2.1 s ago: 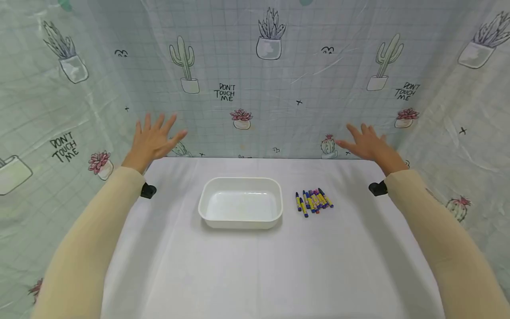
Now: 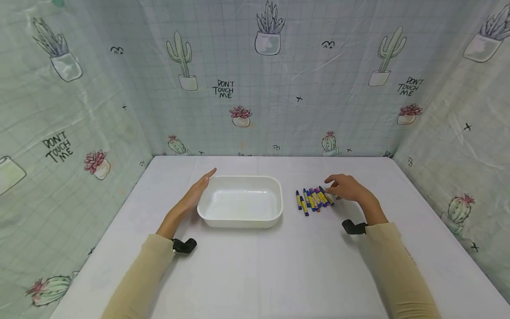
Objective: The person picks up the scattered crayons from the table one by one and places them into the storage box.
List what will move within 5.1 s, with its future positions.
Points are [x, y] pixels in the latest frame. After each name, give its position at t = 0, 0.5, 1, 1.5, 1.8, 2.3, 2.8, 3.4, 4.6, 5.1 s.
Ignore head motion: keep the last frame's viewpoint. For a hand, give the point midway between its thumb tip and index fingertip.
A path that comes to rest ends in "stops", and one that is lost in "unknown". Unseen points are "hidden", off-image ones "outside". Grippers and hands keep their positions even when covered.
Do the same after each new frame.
dark blue crayon with yellow wrapper: [327, 196] [327, 196] [326, 195] [327, 196] [326, 196] [328, 192] [325, 188] [315, 183] [272, 176] [255, 179]
right hand: [325, 187] [324, 191] [323, 193] [324, 192] [323, 191] [324, 189] [321, 183] [310, 179] [264, 173] [246, 176]

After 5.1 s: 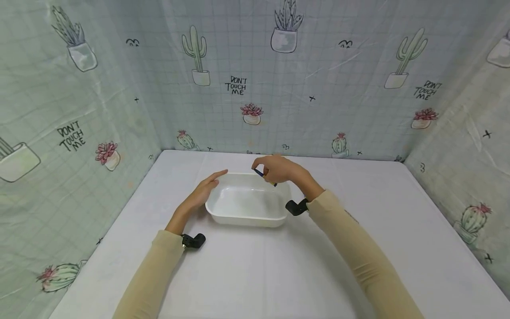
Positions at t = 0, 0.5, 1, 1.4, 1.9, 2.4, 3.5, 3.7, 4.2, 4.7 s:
dark blue crayon with yellow wrapper: [265, 177] [255, 182] [246, 191] [242, 199] [239, 205] stops
right hand: [257, 174] [248, 180] [239, 192] [235, 198] [235, 204] [235, 207] [237, 202] [239, 198] [258, 184] [288, 178]

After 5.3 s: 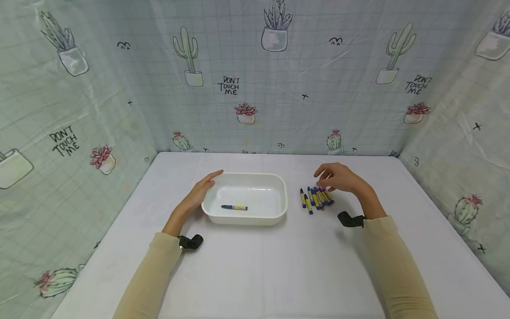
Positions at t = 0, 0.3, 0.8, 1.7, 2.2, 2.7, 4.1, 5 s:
pink crayon with yellow wrapper: [328, 196] [328, 196] [328, 196] [328, 195] [330, 195] [330, 194] [330, 186] [307, 179]
right hand: [314, 181] [326, 184] [328, 191] [328, 193] [328, 194] [329, 194] [325, 184] [303, 177]

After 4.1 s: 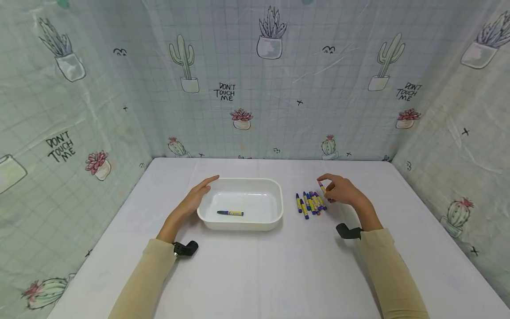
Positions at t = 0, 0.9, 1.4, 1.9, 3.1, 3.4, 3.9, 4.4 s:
pink crayon with yellow wrapper: [325, 191] [303, 184] [289, 180] [276, 179] [247, 187] [240, 193] [234, 202] [234, 205]
right hand: [320, 188] [299, 182] [284, 178] [272, 178] [240, 186] [232, 193] [228, 203] [226, 205]

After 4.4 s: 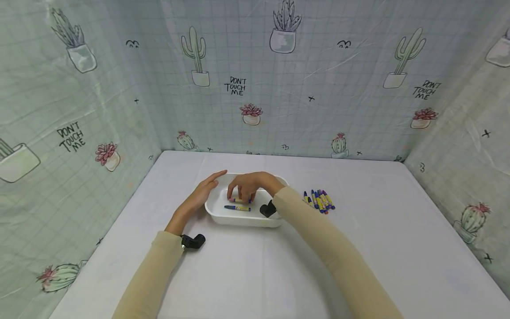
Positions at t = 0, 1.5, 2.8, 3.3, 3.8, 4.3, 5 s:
right hand: [234, 201] [237, 205] [245, 194] [258, 188] [277, 180] [307, 183] [323, 189]

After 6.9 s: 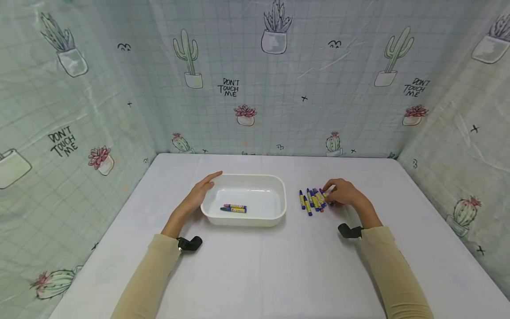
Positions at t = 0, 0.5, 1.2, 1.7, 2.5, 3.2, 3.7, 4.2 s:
purple crayon with yellow wrapper: [325, 198] [326, 197] [326, 197] [327, 196] [325, 196] [326, 192] [323, 188] [315, 181]
right hand: [323, 196] [325, 196] [325, 196] [325, 194] [321, 193] [322, 189] [319, 184] [310, 177]

